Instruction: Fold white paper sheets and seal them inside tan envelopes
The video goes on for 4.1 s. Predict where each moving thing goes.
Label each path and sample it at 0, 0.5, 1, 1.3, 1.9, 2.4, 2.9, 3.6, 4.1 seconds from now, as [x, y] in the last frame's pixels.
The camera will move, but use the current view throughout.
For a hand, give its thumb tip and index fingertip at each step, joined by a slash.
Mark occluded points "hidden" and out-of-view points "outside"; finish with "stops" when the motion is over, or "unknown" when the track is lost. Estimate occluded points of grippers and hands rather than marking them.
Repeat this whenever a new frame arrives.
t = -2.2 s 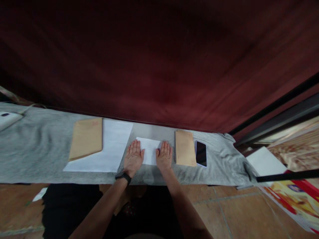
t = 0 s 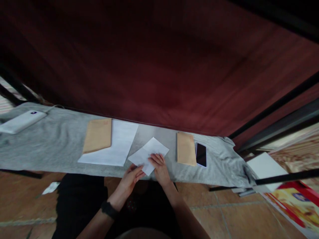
folded white paper sheet: [149, 155] [157, 142] [153, 150] stops
left hand: [144, 167]/[140, 164] [131, 155]/[133, 151] [139, 152]/[135, 141] [137, 151]/[138, 142] [158, 151]/[157, 145] [149, 150]/[146, 142] [147, 150]/[147, 142] [154, 157]/[152, 148] [146, 163]/[142, 152]
right hand: [155, 166]/[147, 159] [163, 151]/[159, 146] [162, 160]/[157, 162] [159, 156]/[156, 152] [152, 157]/[152, 147] [162, 150]/[165, 144] [151, 148]/[153, 141] [160, 151]/[165, 144] [160, 151]/[165, 143]

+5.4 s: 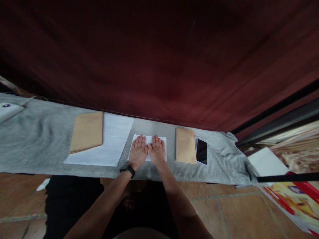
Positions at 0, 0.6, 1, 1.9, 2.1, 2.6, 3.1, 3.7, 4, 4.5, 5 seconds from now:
folded white paper sheet: [149, 148] [149, 148] [149, 148] [149, 148] [149, 148] [149, 148] [149, 148] [149, 148] [148, 148] [150, 142] [141, 158]
left hand: [146, 147]/[145, 138] [143, 149]/[139, 140] [145, 164]/[143, 153] [136, 169]/[132, 156] [143, 168]/[142, 155] [142, 166]/[139, 154] [150, 149]/[150, 141] [145, 145]/[142, 138] [144, 145]/[141, 138] [139, 145]/[139, 138] [120, 159]/[126, 151]
right hand: [150, 145]/[153, 138] [159, 150]/[165, 142] [159, 151]/[164, 143] [162, 166]/[167, 156] [157, 165]/[162, 154] [159, 164]/[164, 155] [149, 151]/[148, 143] [163, 151]/[167, 145] [164, 153]/[168, 149] [163, 149]/[162, 148] [151, 172]/[145, 169]

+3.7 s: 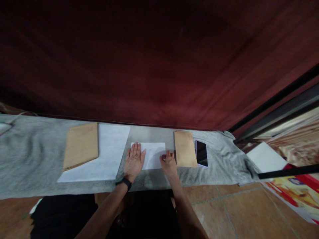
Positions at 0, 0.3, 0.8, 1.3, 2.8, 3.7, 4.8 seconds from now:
folded white paper sheet: [148, 155] [147, 156] [148, 150] [141, 168] [142, 164] [144, 159] [144, 158]
left hand: [144, 153]/[140, 145] [143, 154]/[140, 146] [137, 155]/[137, 146] [118, 172]/[124, 162] [129, 180]/[130, 180] [131, 161]/[130, 163] [133, 154]/[131, 155]
right hand: [163, 157]/[166, 151] [163, 159]/[168, 155] [162, 156]/[161, 155] [152, 181]/[145, 180] [155, 177]/[152, 175] [156, 161]/[158, 161] [144, 164]/[145, 154]

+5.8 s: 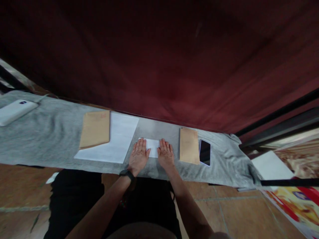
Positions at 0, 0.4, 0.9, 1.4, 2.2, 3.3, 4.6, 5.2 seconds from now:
left hand: [149, 150]/[145, 141] [147, 151]/[148, 141] [146, 149]/[142, 141] [160, 150]/[159, 142] [144, 150]/[143, 140] unknown
right hand: [160, 149]/[161, 141] [149, 153]/[149, 145] [159, 152]/[160, 143] [160, 152]/[160, 143] [146, 154]/[145, 146] [160, 151]/[162, 142] [155, 155]/[153, 148] [154, 155]/[154, 145]

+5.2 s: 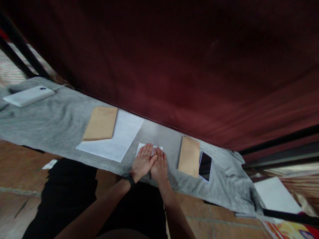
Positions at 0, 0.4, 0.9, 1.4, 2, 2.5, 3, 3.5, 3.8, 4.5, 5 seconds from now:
left hand: [155, 157]/[154, 147] [146, 156]/[144, 146] [143, 158]/[144, 147] [140, 159]/[139, 148] [146, 173]/[145, 159] [146, 175]/[144, 161] [147, 176]/[146, 163] [146, 173]/[144, 159] [149, 167]/[147, 155] [145, 157]/[143, 146] [130, 150]/[128, 140]
right hand: [153, 159]/[154, 150] [160, 158]/[163, 149] [145, 158]/[147, 149] [158, 159]/[160, 150] [158, 160]/[161, 151] [140, 160]/[139, 152] [144, 155]/[144, 147] [152, 165]/[156, 155] [155, 168]/[159, 157] [161, 160]/[163, 153] [160, 156]/[158, 157]

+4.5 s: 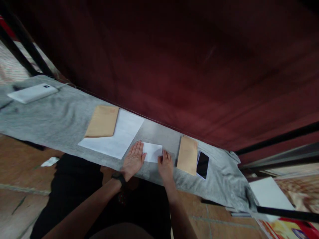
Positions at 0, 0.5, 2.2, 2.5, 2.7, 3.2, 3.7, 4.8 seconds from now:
folded white paper sheet: [151, 152] [144, 155] [147, 155] [146, 154] [149, 154] stops
tan envelope: [103, 121] [103, 121] hidden hidden [116, 143] [125, 151] [126, 155] [140, 162]
left hand: [145, 155]/[143, 144] [131, 147]/[129, 137] unknown
right hand: [160, 158]/[163, 151] [159, 154]/[158, 155] [160, 156]/[161, 155] [151, 156]/[151, 152] [137, 156]/[136, 153] [140, 162]/[137, 161] [143, 163]/[140, 163] [167, 167]/[165, 161]

